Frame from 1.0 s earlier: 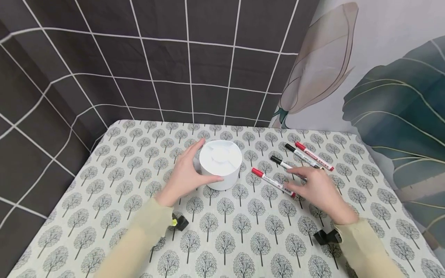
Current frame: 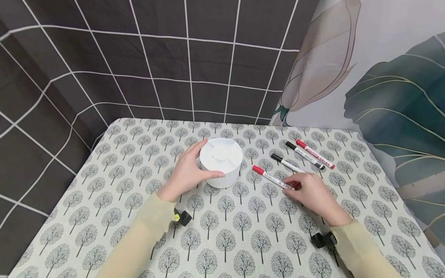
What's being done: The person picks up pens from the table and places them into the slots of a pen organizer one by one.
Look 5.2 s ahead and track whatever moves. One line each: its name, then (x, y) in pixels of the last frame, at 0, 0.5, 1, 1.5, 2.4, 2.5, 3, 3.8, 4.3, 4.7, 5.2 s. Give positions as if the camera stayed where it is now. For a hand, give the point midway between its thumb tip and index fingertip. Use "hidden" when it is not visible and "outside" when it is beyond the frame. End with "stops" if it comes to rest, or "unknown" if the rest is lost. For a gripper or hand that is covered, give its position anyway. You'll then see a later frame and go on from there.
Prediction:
red-capped marker: (274, 179) (275, 178) (281, 168) (275, 148) (238, 149) stops
right hand: (287, 188) (288, 185) (295, 169) (292, 139) (243, 137) (240, 139) (239, 141) (281, 127) (316, 137) (331, 150) (335, 163)

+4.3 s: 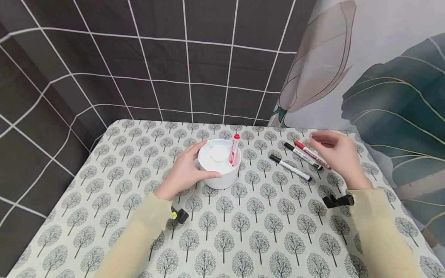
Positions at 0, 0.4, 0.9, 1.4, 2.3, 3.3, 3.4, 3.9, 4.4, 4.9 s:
red-capped marker: (312, 155) (312, 155) (312, 155) (313, 154) (315, 149) (302, 137) (298, 135) (278, 128) (250, 144) (237, 153)
right hand: (313, 138) (329, 151) (333, 164) (331, 165) (337, 154) (324, 137) (322, 135) (306, 123) (269, 132) (246, 142)

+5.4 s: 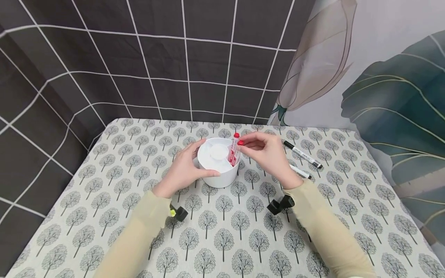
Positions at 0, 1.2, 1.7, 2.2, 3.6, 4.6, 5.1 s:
red-capped marker: (235, 154) (226, 139) stops
black-capped marker: (302, 154) (302, 154) (302, 154) (302, 154) (296, 129) (257, 141) (251, 141)
right hand: (241, 145) (311, 147) (318, 160) (319, 162) (318, 137) (282, 138) (270, 135)

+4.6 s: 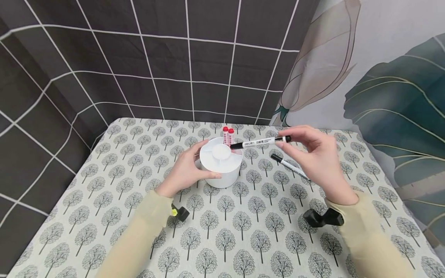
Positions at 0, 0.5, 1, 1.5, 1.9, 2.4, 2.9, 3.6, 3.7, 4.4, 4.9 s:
black-capped marker: (260, 142) (254, 142) (243, 154) (236, 159) (237, 154) stops
black-capped marker: (291, 167) (291, 167) (291, 167) (291, 167) (291, 167) (291, 167) (291, 167) (292, 168) (291, 168) (293, 163) (294, 151)
right hand: (284, 139) (273, 136) (253, 142) (243, 151) (266, 148) (303, 156) (309, 167) (306, 174) (306, 174) (311, 168) (314, 154)

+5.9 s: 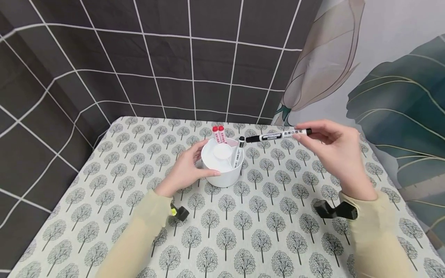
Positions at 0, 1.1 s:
black-capped marker: (278, 135) (240, 157)
right hand: (301, 131) (246, 151)

